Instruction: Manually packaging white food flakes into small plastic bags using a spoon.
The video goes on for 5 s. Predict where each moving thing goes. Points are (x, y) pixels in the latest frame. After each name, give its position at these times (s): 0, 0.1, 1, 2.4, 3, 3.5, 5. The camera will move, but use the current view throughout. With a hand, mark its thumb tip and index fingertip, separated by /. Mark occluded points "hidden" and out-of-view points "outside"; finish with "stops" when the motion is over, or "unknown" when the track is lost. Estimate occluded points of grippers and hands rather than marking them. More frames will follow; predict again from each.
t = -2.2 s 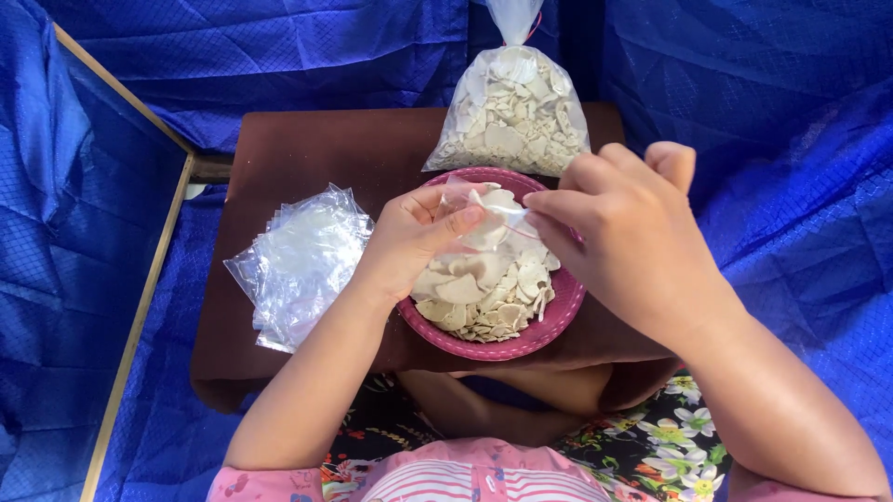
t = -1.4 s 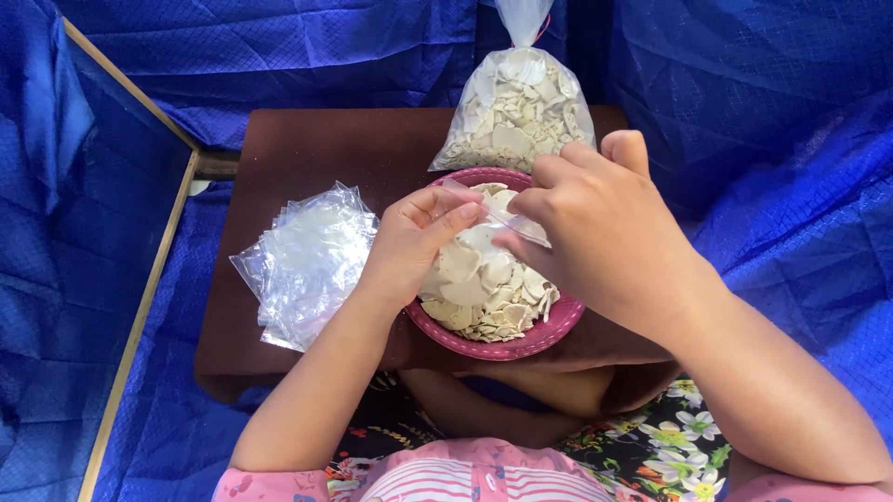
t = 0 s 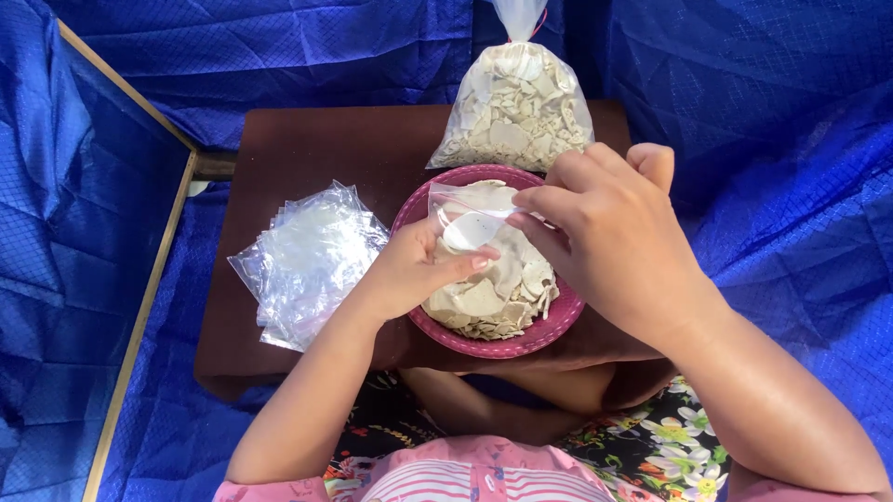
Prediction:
small clear zip bag with flakes: (469, 251) (467, 251) (438, 240) (436, 243) (430, 238) (438, 233) (467, 254)
white plastic spoon: (494, 223) (494, 223) (544, 249) (521, 275) (536, 277) (562, 255) (524, 203)
left hand: (477, 267)/(484, 234) (475, 257)/(482, 240) (442, 222)/(447, 211) (440, 226)/(445, 206) (434, 221)/(438, 197) (432, 175)/(440, 164) (493, 215)/(493, 187)
right hand: (520, 219)/(520, 207) (518, 223)/(518, 209) (565, 247)/(563, 243) (536, 273)/(529, 270) (556, 273)/(545, 269) (591, 250)/(585, 243) (544, 212)/(536, 203)

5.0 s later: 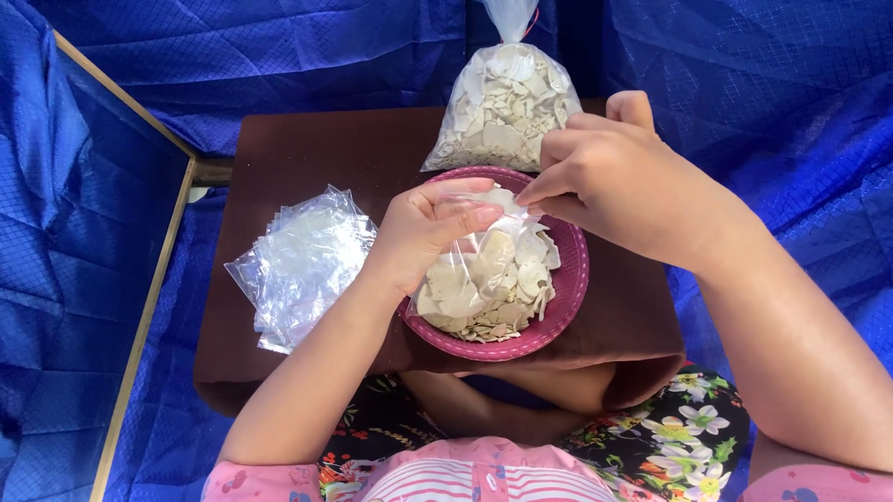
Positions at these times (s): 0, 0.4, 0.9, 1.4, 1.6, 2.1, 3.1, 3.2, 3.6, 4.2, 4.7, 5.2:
small clear zip bag with flakes: (465, 257) (465, 252) (465, 253) (465, 253) (466, 252) (466, 252) (434, 238) (439, 244) (452, 244) (452, 247) (458, 252) (459, 261)
white plastic spoon: (519, 205) (520, 192) (521, 179) (517, 179) (519, 183) (520, 187) (573, 235) (573, 238) (556, 256) (552, 259) (551, 252) (567, 180)
left hand: (489, 217)/(490, 189) (476, 212)/(479, 191) (471, 209)/(474, 197) (467, 207)/(471, 196) (469, 204)/(476, 193) (465, 201)/(477, 193) (431, 202)/(445, 198) (437, 211)/(453, 206) (455, 209)/(466, 206) (451, 212)/(466, 208) (457, 214)/(472, 212) (461, 229)/(463, 194)
right hand: (539, 214)/(531, 206) (543, 191)/(537, 184) (551, 168)/(546, 162) (543, 174)/(540, 163) (546, 179)/(541, 164) (545, 176)/(543, 168) (602, 231)/(601, 227) (599, 234)/(599, 229) (575, 254)/(576, 250) (567, 255)/(566, 254) (570, 247)/(565, 244) (593, 179)/(590, 167)

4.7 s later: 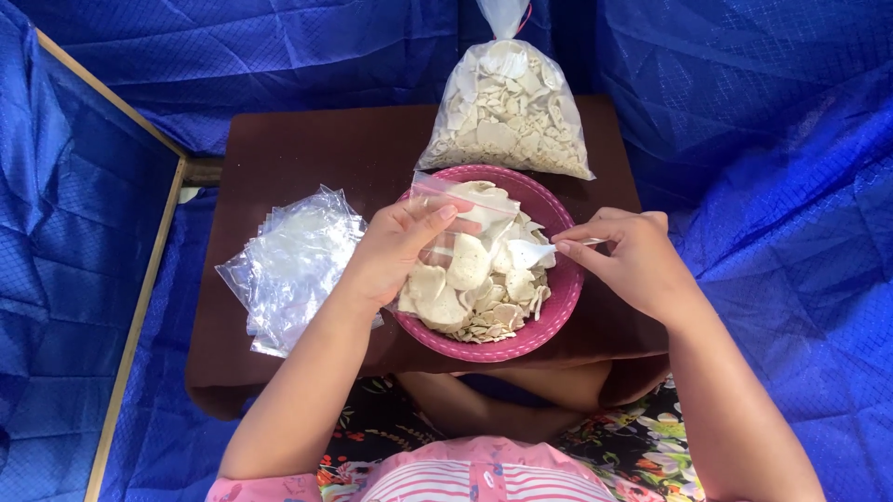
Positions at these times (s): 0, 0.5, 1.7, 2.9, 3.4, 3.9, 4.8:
white plastic spoon: (546, 250) (560, 177) (478, 218) (474, 228) (474, 222) (498, 197) (556, 259)
left hand: (450, 212)/(465, 210) (454, 228)/(456, 192) (455, 214)/(468, 199) (435, 193)/(468, 191) (433, 189)/(468, 198) (459, 257)/(456, 213) (442, 210)/(460, 205)
right hand: (565, 244)/(559, 241) (587, 176)/(583, 164) (502, 206)/(502, 198) (505, 218)/(492, 207) (503, 215)/(493, 201) (526, 192)/(524, 185) (581, 255)/(578, 253)

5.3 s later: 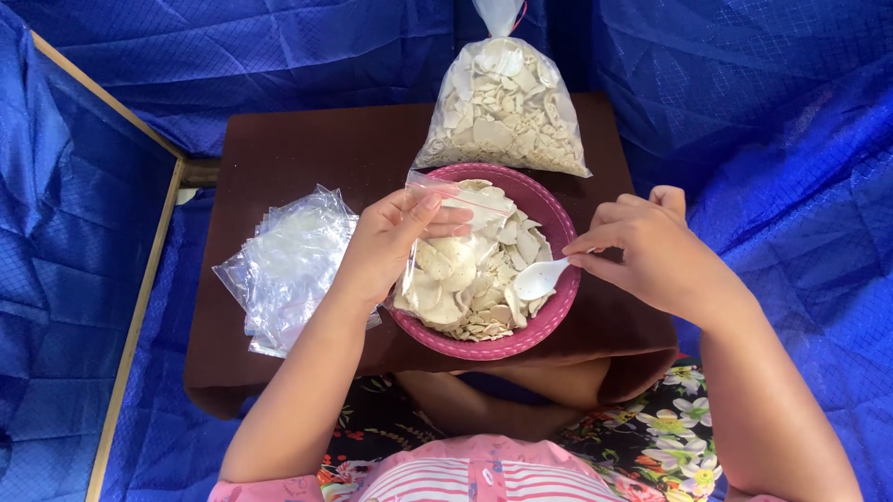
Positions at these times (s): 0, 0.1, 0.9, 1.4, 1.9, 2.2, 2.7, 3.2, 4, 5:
white plastic spoon: (553, 272) (553, 273) (556, 265) (551, 168) (532, 189) (508, 202) (479, 209) (477, 209) (468, 222) (462, 218)
left hand: (434, 201)/(453, 196) (434, 203)/(451, 197) (420, 196)/(448, 196) (452, 231)/(449, 184) (462, 238)/(462, 189) (457, 220)/(467, 206) (453, 209)/(468, 190) (445, 204)/(467, 190) (450, 208)/(470, 206) (466, 268)/(475, 231)
right hand: (576, 263)/(570, 259) (576, 266)/(572, 262) (582, 257)/(573, 257) (587, 167)/(588, 160) (555, 181)/(559, 179) (538, 190)/(534, 191) (512, 216)/(498, 200) (499, 207)/(496, 191) (490, 215)/(491, 207) (484, 209)/(489, 195)

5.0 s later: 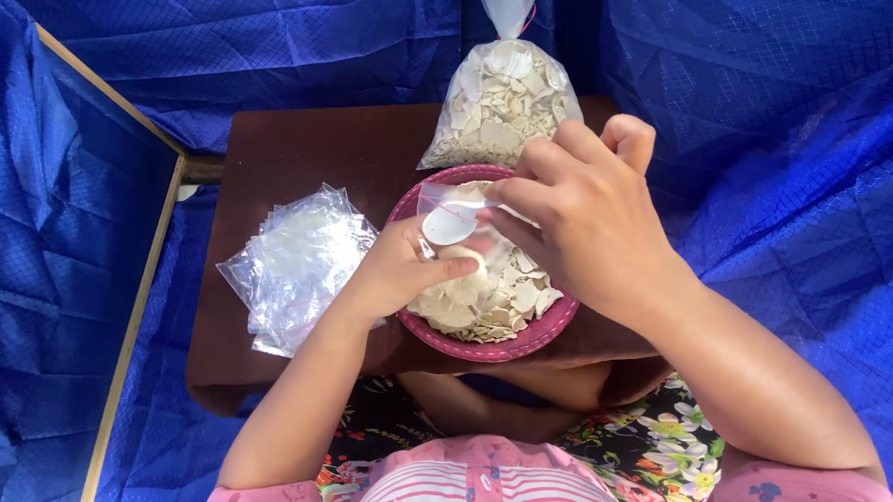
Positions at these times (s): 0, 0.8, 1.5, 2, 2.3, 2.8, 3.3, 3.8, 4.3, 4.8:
white plastic spoon: (466, 218) (560, 237) (563, 242) (545, 244) (555, 239) (548, 258) (575, 230) (545, 233) (526, 226) (534, 223)
left hand: (469, 268)/(478, 231) (465, 242)/(468, 207) (455, 231)/(461, 209) (450, 238)/(461, 212) (452, 240)/(460, 212) (443, 215)/(454, 200) (426, 201)/(445, 200) (441, 208)/(445, 197) (437, 205)/(459, 204) (435, 204)/(457, 204)
right hand: (488, 209)/(494, 195) (583, 233)/(587, 228) (587, 231)/(595, 229) (565, 236)/(569, 232) (578, 229)/(587, 230) (557, 255)/(560, 248) (598, 233)/(600, 222) (561, 231)/(575, 231) (553, 220)/(553, 235) (557, 217)/(562, 228)

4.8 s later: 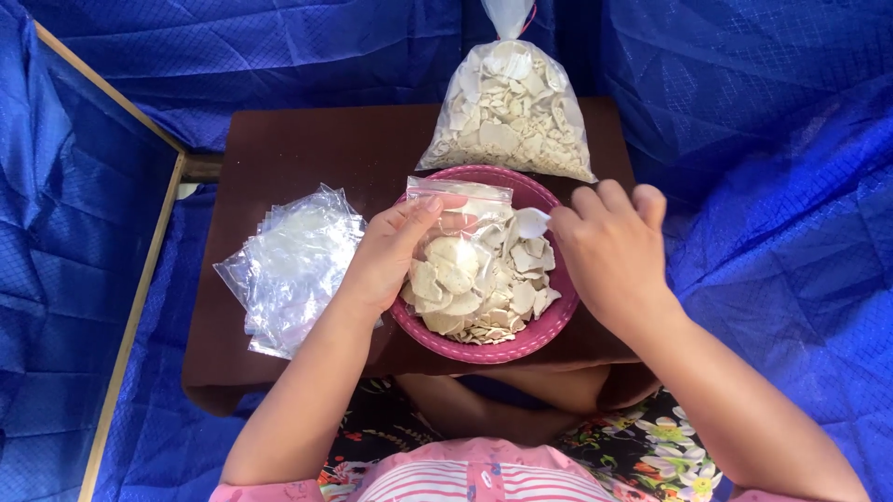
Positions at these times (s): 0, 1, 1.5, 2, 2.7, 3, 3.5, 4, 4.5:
white plastic spoon: (537, 222) (549, 248) (541, 250) (550, 248) (544, 218) (529, 233) (500, 243) (540, 222) (550, 167)
left hand: (437, 202)/(459, 202) (431, 200)/(451, 200) (431, 197)/(452, 200) (430, 195)/(455, 200) (426, 193)/(446, 199) (430, 196)/(451, 200) (426, 194)/(447, 198) (435, 211)/(443, 193) (462, 230)/(462, 182)
right hand: (560, 216)/(565, 226) (571, 244)/(571, 240) (558, 249)/(558, 243) (569, 245)/(568, 240) (565, 220)/(565, 213) (545, 235)/(542, 227) (517, 238)/(515, 233) (562, 227)/(560, 219) (572, 170)/(576, 166)

